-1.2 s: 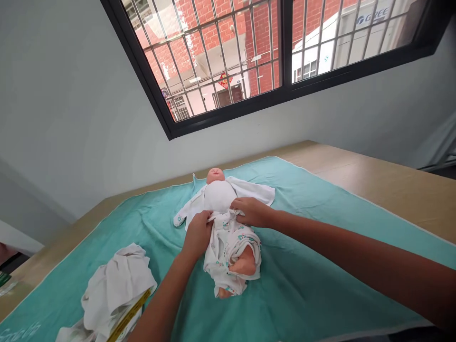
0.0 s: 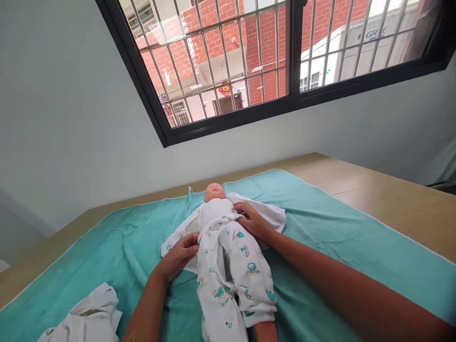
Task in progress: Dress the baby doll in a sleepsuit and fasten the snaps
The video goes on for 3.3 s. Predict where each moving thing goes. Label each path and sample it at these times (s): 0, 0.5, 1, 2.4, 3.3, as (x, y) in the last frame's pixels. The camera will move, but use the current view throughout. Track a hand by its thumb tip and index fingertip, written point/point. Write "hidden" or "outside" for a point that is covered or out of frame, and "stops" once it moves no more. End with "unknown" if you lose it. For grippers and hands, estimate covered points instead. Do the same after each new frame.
white patterned baby pants: (232, 274) (227, 255) (228, 249) (229, 254) (229, 253)
left hand: (201, 245)/(202, 244) (200, 227)/(197, 236) (204, 228)/(204, 232) (200, 216)/(199, 219) (206, 244)/(213, 235)
right hand: (237, 217)/(234, 212) (234, 224)/(237, 220) (233, 223)/(228, 216) (230, 199)/(234, 203) (250, 224)/(249, 223)

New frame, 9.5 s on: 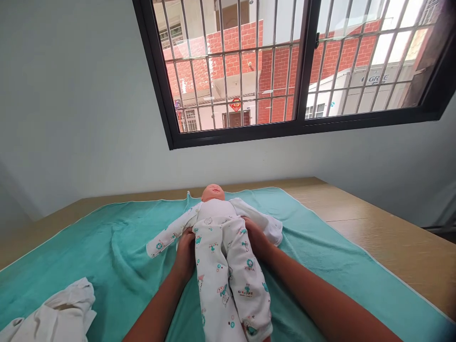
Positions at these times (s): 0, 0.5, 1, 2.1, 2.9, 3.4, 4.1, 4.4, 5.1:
white patterned baby pants: (228, 271) (229, 274) (228, 270) (225, 269) (225, 262) (223, 263) (226, 291) stops
white long-sleeved baby top: (234, 209) (234, 209) (234, 209) (234, 209) (234, 209) (238, 213) (241, 220) (230, 215) (225, 225)
left hand: (200, 233)/(202, 231) (201, 227)/(202, 226) (198, 227)/(203, 224) (192, 227)/(195, 232) (193, 229)/(193, 233) (187, 228)/(192, 229) (241, 210)/(252, 198) (235, 197)/(238, 199) unknown
right hand: (236, 231)/(236, 230) (239, 218)/(240, 222) (234, 223)/(230, 222) (221, 223)/(225, 221) (208, 210)/(208, 207) (251, 218)/(254, 216) (264, 220)/(268, 228) (249, 242)/(251, 235) (235, 270)/(236, 273)

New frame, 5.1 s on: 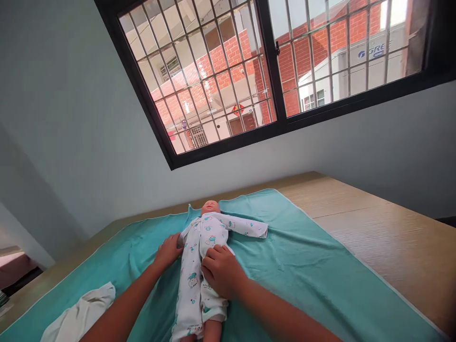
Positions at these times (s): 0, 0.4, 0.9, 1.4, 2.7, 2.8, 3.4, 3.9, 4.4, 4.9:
white long-sleeved baby top: (211, 231) (208, 233) (203, 227) (183, 234) (184, 237) (186, 236) (188, 238) (188, 236) (195, 235) (194, 235)
right hand: (204, 266)/(207, 269) (203, 266)/(203, 271) (196, 261)/(197, 268) (186, 227)/(187, 224) (194, 219)/(194, 221) (197, 220)/(195, 222) (195, 223)/(189, 224) (183, 217)/(196, 226) (194, 236)/(203, 238) (197, 256)/(202, 249)

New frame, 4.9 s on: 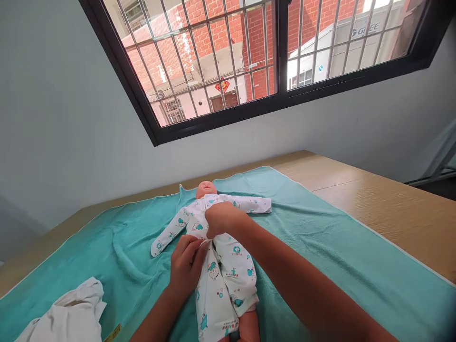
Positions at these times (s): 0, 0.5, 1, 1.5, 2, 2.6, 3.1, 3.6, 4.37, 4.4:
white long-sleeved baby top: (205, 217) (207, 208) (201, 208) (196, 209) (201, 209) (195, 208) (204, 211) stops
left hand: (203, 246)/(206, 246) (205, 228)/(209, 230) (205, 231)/(204, 233) (196, 214)/(194, 217) (202, 207)/(201, 213) (198, 207)/(195, 213) (203, 213)/(202, 214) (197, 214)/(195, 215) (200, 215)/(203, 218) (200, 215)/(204, 218)

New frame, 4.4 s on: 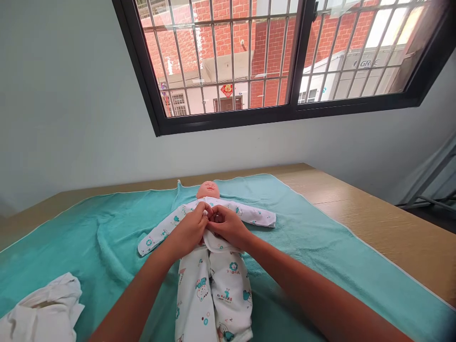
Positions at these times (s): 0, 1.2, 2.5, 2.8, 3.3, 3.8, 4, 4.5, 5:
left hand: (210, 215)/(214, 219) (209, 213)/(212, 211) (202, 216)/(209, 206) (198, 215)/(206, 210) (206, 220)/(206, 225) (207, 219)/(206, 225) (208, 215)/(205, 222) (211, 212)/(203, 216) (211, 211)/(203, 215)
right hand: (205, 224)/(209, 220) (208, 217)/(210, 215) (203, 215)/(210, 226) (206, 227)/(213, 230) (208, 219)/(211, 223) (212, 218)/(215, 218) (211, 214)/(217, 217) (208, 215)/(210, 218) (213, 211)/(216, 220)

